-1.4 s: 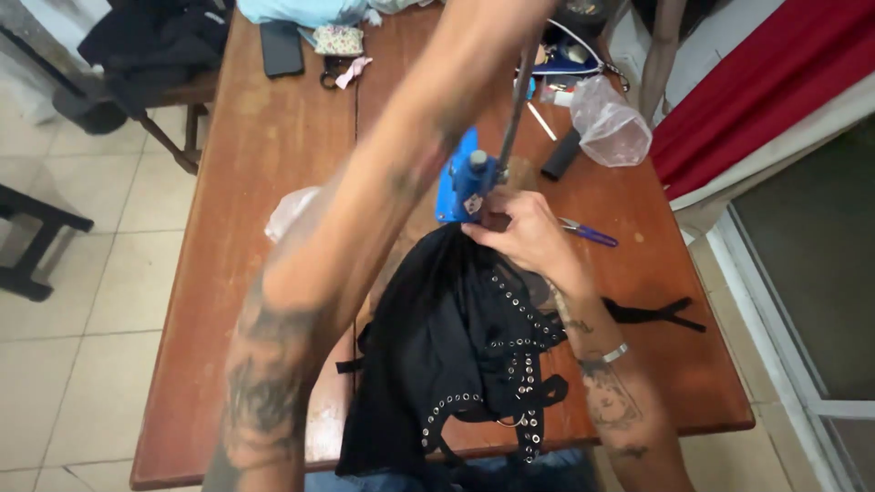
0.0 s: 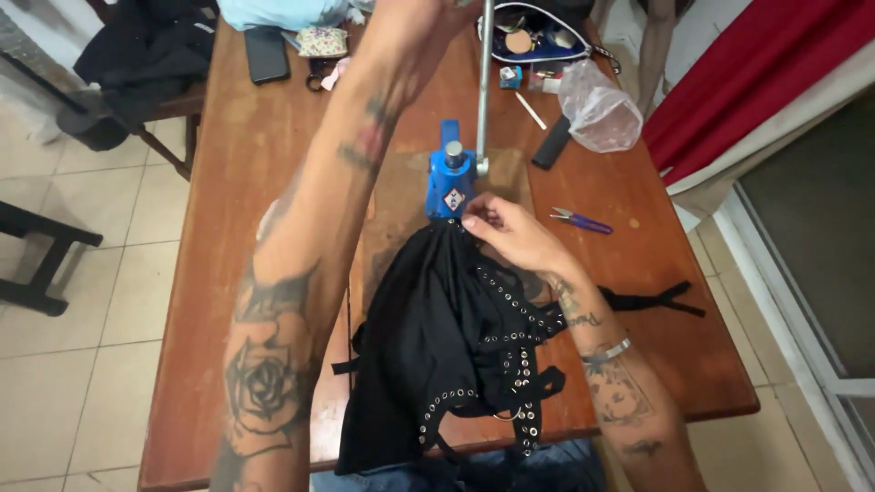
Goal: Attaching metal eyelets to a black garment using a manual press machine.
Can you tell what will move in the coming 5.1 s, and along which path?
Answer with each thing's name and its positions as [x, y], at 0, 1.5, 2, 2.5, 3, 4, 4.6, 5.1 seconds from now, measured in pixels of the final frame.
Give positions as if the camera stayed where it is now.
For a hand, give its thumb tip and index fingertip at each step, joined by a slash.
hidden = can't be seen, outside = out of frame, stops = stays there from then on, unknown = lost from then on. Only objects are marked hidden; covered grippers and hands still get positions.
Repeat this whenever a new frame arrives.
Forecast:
black garment with eyelets: [444, 342] [447, 364] [452, 368] [453, 380] [449, 369] [452, 364] [445, 354] [446, 342]
left hand: outside [453, 286]/[443, 280] [447, 295]/[434, 301] [444, 300]/[428, 309] [451, 288]/[440, 287] [453, 286]/[446, 282] [441, 262]/[441, 256] [454, 234]/[453, 233]
right hand: [466, 220]/[464, 212] [495, 296]/[506, 271] [350, 245]/[340, 232] [324, 223]/[316, 217] [436, 229]/[437, 222] [456, 221]/[478, 205] [470, 273]/[468, 268] [473, 234]/[469, 234]

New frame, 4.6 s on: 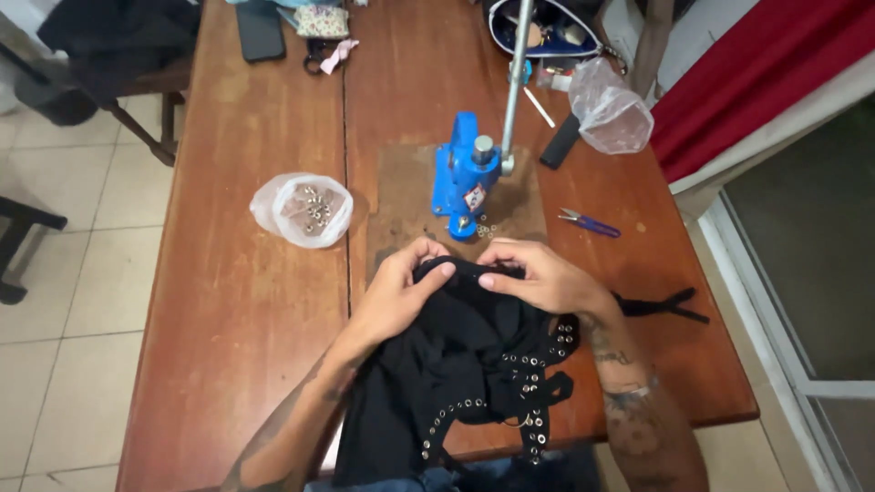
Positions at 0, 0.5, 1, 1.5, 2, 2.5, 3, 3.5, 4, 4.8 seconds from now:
black garment with eyelets: [451, 362] [452, 350] [450, 340] [447, 337] [454, 343] [451, 338] [453, 338] [456, 337] [454, 337] [442, 340]
small metal washer ring: hidden hidden hidden hidden hidden hidden [515, 215] [530, 216] [545, 217] hidden
left hand: [449, 267]/[449, 260] [465, 237]/[463, 236] [455, 215]/[455, 222] [457, 211]/[452, 223] [453, 221]/[445, 192] [469, 232]/[461, 216] stops
right hand: [480, 279]/[476, 273] [482, 237]/[477, 237] [465, 220]/[464, 210] [463, 214]/[464, 208] [473, 220]/[481, 210] [513, 200]/[525, 182] [516, 211]/[527, 199] [518, 217]/[540, 207] [548, 223]/[549, 221] [466, 216]/[469, 219]

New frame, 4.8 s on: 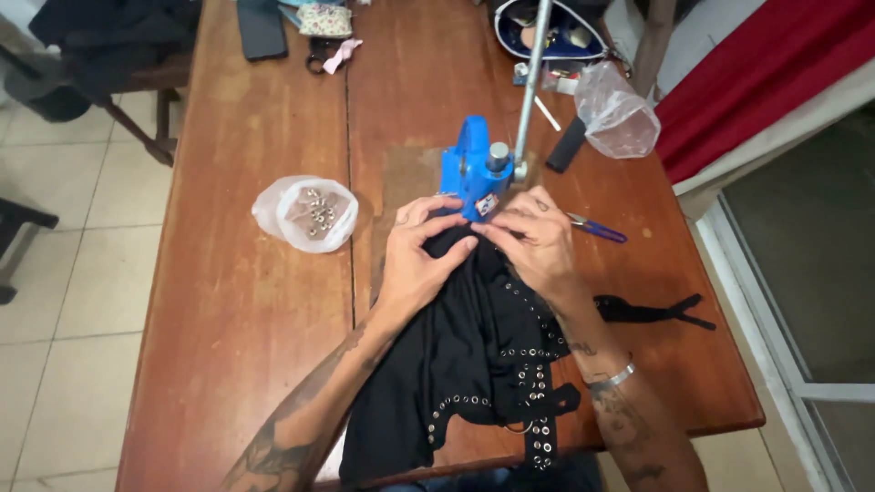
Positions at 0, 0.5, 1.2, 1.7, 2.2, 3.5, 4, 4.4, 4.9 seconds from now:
black garment with eyelets: [451, 348] [453, 348] [454, 349] [455, 349] [432, 259] [453, 345] [458, 342] [470, 359] [469, 371]
metal lever of the blue eyelet press: [532, 78] [532, 78] [532, 78] [547, 136] [575, 242] hidden [539, 72] stops
right hand: [476, 222]/[480, 225] [478, 229]/[494, 229] [472, 232]/[488, 225] [474, 228]/[493, 229] [473, 230]/[506, 230] [484, 228]/[481, 213] [478, 222]/[476, 212] [515, 271]/[516, 258] [523, 291]/[534, 268]

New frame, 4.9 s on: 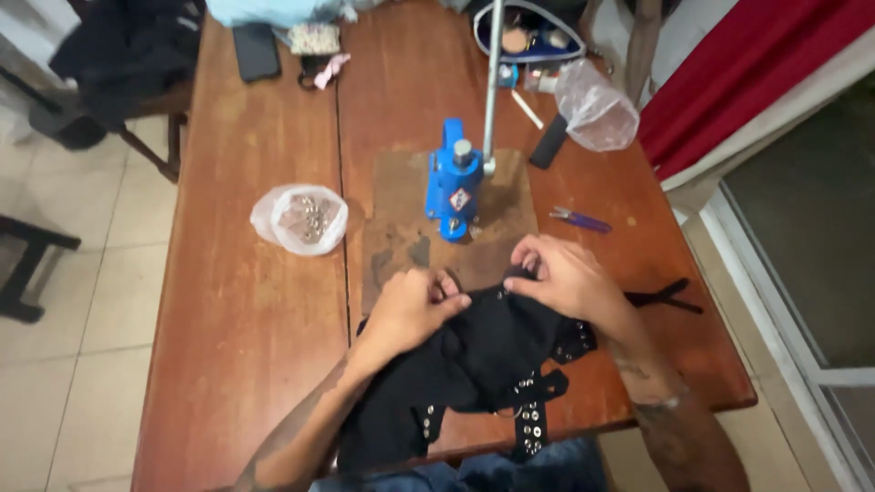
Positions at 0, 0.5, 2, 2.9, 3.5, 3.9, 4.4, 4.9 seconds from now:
black garment with eyelets: [458, 366] [461, 379] [459, 377] [464, 358] [462, 359] [452, 352] [449, 343] [448, 338]
left hand: [471, 306]/[458, 301] [455, 308]/[443, 307] [456, 306]/[443, 310] [456, 297]/[451, 287] [462, 276]/[453, 271] [451, 241]/[453, 241] [442, 222]/[440, 229] [446, 230]/[432, 223]
right hand: [507, 288]/[518, 265] [301, 233]/[291, 229] [364, 252]/[337, 244] [484, 261]/[476, 249] [482, 287]/[485, 279] [466, 239]/[467, 242] [453, 219]/[452, 220] [461, 220]/[467, 224]

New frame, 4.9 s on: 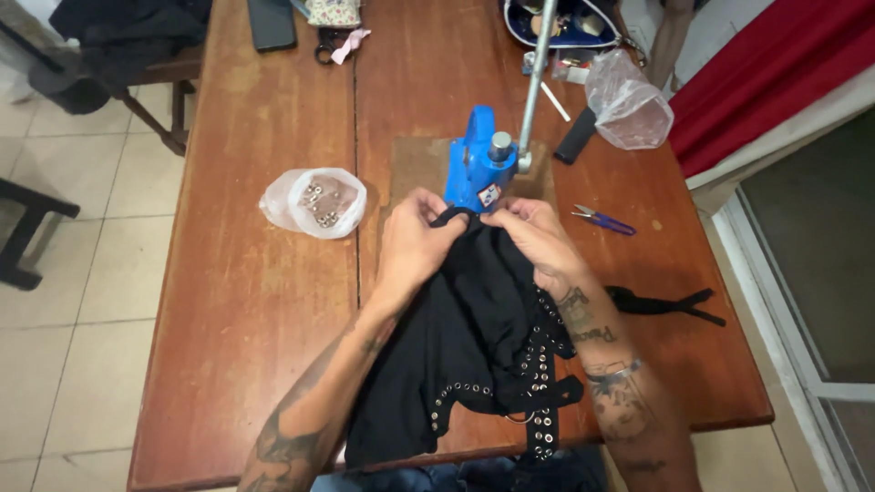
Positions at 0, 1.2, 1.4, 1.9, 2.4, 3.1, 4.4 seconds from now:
metal lever of the blue eyelet press: [537, 71] [537, 71] [537, 71] [537, 71] [537, 71] [537, 71] [562, 71]
left hand: [463, 222]/[448, 214] [475, 229]/[468, 214] [476, 229]/[469, 214] [475, 229]/[470, 213] [476, 228]/[472, 209] [476, 227]/[473, 207] outside
right hand: [480, 213]/[485, 217] [625, 207]/[602, 197] [616, 206]/[591, 203] [617, 188]/[618, 163] [494, 211]/[500, 201] [485, 219]/[488, 216] [479, 219]/[480, 206]

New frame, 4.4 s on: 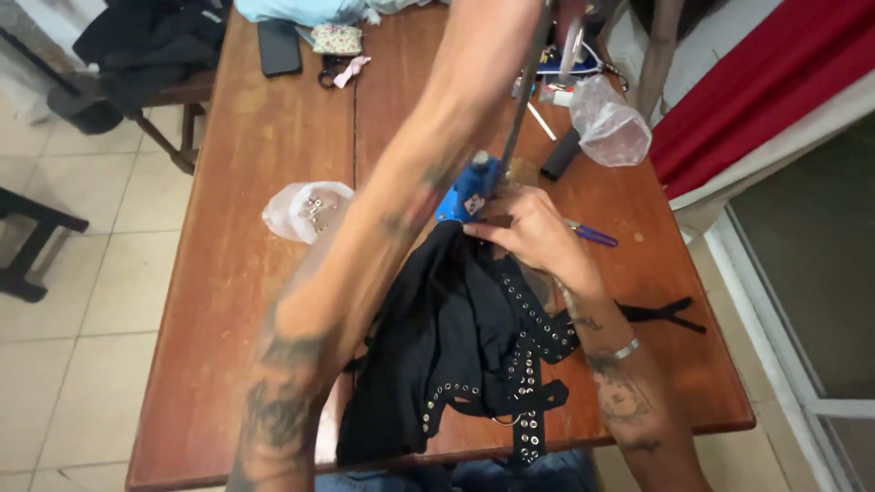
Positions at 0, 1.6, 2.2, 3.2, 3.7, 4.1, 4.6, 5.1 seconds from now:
black garment with eyelets: [448, 342] [445, 338] [446, 335] [487, 371] [470, 366] [459, 375] [459, 375] [464, 363]
metal lever of the blue eyelet press: [524, 93] [513, 72] [511, 82] stops
left hand: outside outside [436, 220]/[431, 223] [482, 334]/[467, 340] [464, 290]/[445, 285] [455, 295]/[431, 304] [454, 298]/[433, 299] [463, 292]/[449, 286]
right hand: [467, 228]/[468, 217] [476, 226]/[474, 205] [463, 217]/[463, 219] [551, 317]/[546, 305] [457, 264]/[460, 253] [312, 220]/[310, 211] [321, 215]/[308, 205] [473, 235]/[505, 209]

